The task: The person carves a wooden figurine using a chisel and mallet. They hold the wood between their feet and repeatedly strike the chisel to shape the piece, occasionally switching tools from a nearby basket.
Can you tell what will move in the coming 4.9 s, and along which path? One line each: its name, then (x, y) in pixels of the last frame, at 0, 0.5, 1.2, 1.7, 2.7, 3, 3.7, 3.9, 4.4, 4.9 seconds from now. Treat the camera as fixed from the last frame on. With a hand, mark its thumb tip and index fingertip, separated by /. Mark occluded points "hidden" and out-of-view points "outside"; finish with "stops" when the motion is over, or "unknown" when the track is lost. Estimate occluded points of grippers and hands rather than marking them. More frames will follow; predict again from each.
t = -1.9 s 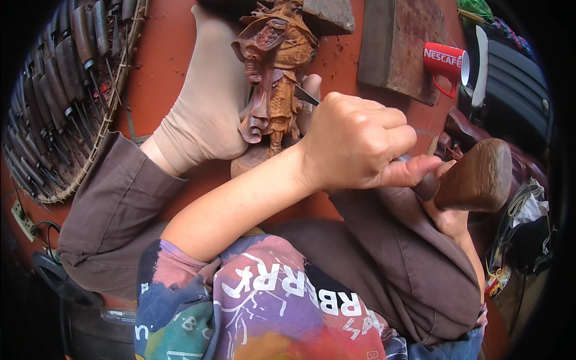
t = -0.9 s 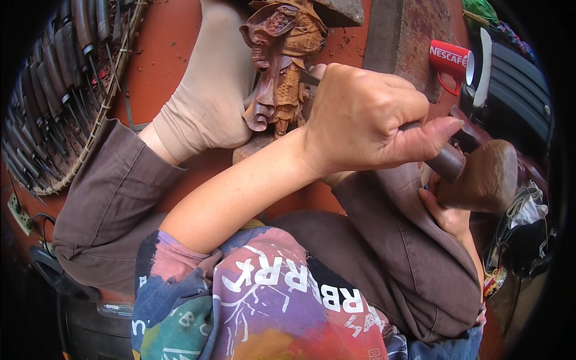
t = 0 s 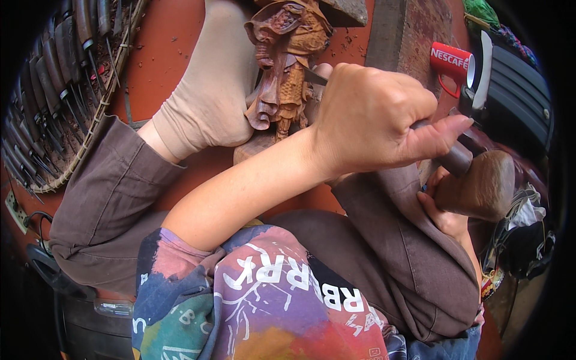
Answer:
long wooden mallet: (476, 187) (482, 191) (480, 187) (482, 186) (503, 164) (492, 167) (503, 214) (488, 170) (470, 222) (414, 228)
wide chisel with dark wooden handle: (387, 118) (388, 120) (386, 121) (389, 110) (397, 149) (389, 114) (391, 111) (396, 111) (405, 222) (170, 132)
left hand: (440, 126)/(405, 116) (465, 144)/(414, 132) (464, 148)/(416, 134) (461, 121)/(421, 119) (465, 176)/(423, 156) (457, 120)/(416, 121) (452, 104)/(461, 106) (439, 82)/(407, 110) (439, 240)/(409, 199) (173, 160)/(169, 141)
right hand: (419, 197)/(432, 190) (420, 198)/(429, 183) (419, 197)/(431, 183) (420, 196)/(434, 186) (436, 170)/(450, 156) (429, 181)/(443, 172) (458, 201)/(473, 191) (458, 170)/(466, 161) (446, 186)/(462, 179) (413, 222)/(416, 212)

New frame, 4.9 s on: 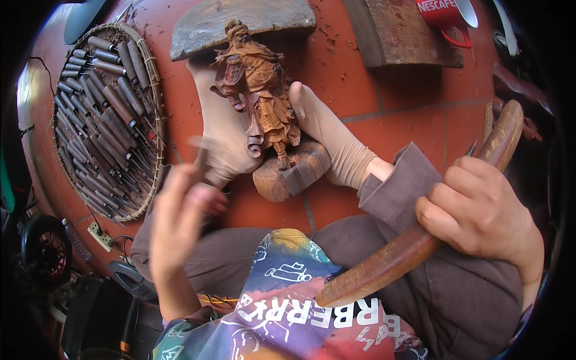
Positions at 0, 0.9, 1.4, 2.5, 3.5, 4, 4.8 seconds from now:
long wooden mallet: (436, 229) (420, 214) (417, 217) (440, 212) (435, 208) stops
narrow flat chisel with dark wooden handle: hidden hidden (111, 182) (126, 101) (304, 144) (303, 143) (226, 186)
left hand: (203, 190)/(203, 177) (94, 196)/(99, 193) (108, 178)/(104, 185) (137, 114)/(123, 98) (346, 180)/(326, 180) (345, 179)/(331, 177) (252, 167)/(240, 162)
right hand: (438, 222)/(435, 209) (411, 213)/(415, 211) (425, 206)/(429, 207) (434, 214)/(431, 204) (436, 219)/(425, 197) (437, 216)/(426, 197) (422, 213)/(414, 203)

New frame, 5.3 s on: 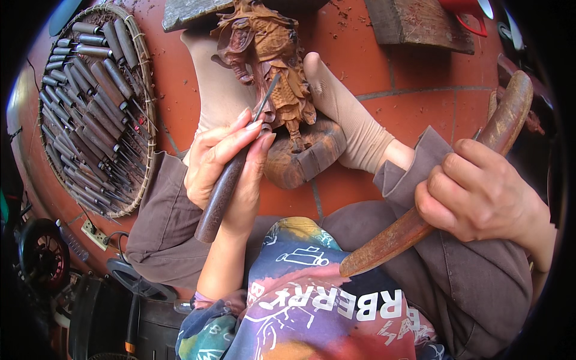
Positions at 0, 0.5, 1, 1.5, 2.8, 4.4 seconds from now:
long wooden mallet: (453, 198) (449, 197) (389, 302) (386, 309) (434, 204) (425, 181)
narrow flat chisel with dark wooden handle: (235, 162) (229, 163) (237, 160) (241, 164) (69, 183) hidden
left hand: (269, 138)/(254, 126) (263, 133)/(249, 122) (268, 124)/(261, 111) (272, 122)/(266, 107) (72, 174)/(80, 175) (102, 204)/(106, 205)
right hand: (442, 200)/(435, 188) (440, 200)/(431, 187) (359, 283)/(330, 291) (361, 283)/(328, 307) (456, 206)/(438, 181) (444, 189)/(436, 174)

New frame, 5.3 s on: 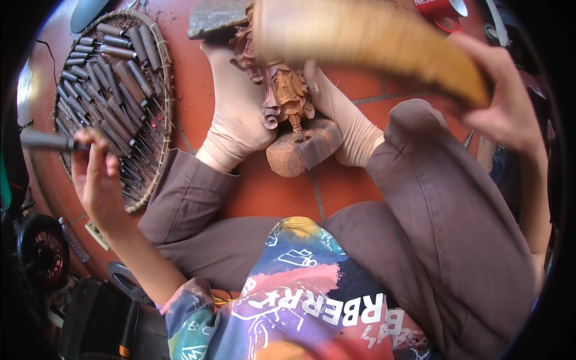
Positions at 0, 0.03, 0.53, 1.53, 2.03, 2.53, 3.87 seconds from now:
long wooden mallet: (387, 43) (406, 27) (446, 28) (426, 28) (425, 30) (423, 33) hidden
fine chisel with dark wooden handle: (72, 144) (76, 125) (199, 63) (148, 79) (198, 66) (199, 63) (232, 76)
left hand: (92, 147)/(88, 139) (103, 136)/(97, 128) (252, 69)/(249, 60) (198, 76)/(194, 67) (249, 70)/(250, 63) (248, 68)/(248, 62) (261, 70)/(263, 72)
right hand: (455, 112)/(430, 55) (461, 102)/(441, 42) (475, 91)/(466, 29) (460, 85)/(440, 21) (465, 94)/(451, 29) (463, 94)/(449, 29) unknown

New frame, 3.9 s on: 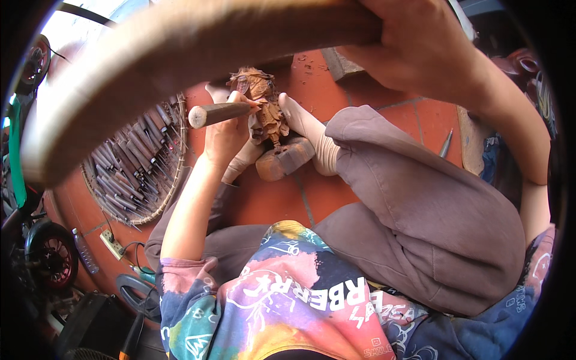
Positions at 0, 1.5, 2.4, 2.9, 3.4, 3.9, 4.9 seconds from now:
long wooden mallet: (225, 49) hidden (341, 85) (403, 171) (399, 171) (398, 174) (392, 165)
fine chisel with dark wooden handle: (229, 111) (236, 86) (156, 100) (117, 198) (122, 201) (122, 195) hidden
left hand: (250, 106)/(251, 107) (246, 97)/(251, 97) (205, 117)/(204, 111) (127, 193)/(129, 193) (131, 199)/(132, 199) (136, 198)/(137, 200) (279, 168)/(292, 139)
right hand: (335, 32)/outside (388, 67)/(355, 30) (398, 75)/(384, 40) (407, 167)/(400, 157) (403, 170)/(395, 158) (401, 169)/(397, 159) (407, 160)/(400, 146)

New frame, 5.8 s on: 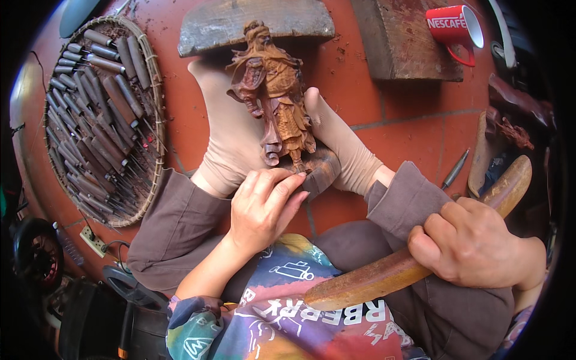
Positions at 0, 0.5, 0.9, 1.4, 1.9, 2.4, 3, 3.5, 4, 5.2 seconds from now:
long wooden mallet: (428, 255) (432, 251) (429, 248) (430, 242) (427, 242) (425, 246) (421, 226) (423, 222) (419, 224) (418, 222)
left hand: (299, 196)/(301, 173) (309, 202)/(304, 178) (306, 196)/(299, 175) (304, 191)/(298, 175) (305, 190)/(299, 174) (256, 185)/(248, 173) (81, 220)/(84, 214) (89, 204)/(91, 203) (91, 194)/(93, 191) (148, 146)/(147, 151)
right hand: (434, 245)/(434, 236) (435, 242)/(435, 234) (433, 245)/(427, 229) (430, 242)/(423, 228) (429, 241)/(423, 228) (431, 237)/(433, 233) (417, 218)/(415, 212) (424, 215)/(420, 208) (431, 222)/(431, 216) (434, 227)/(433, 216)

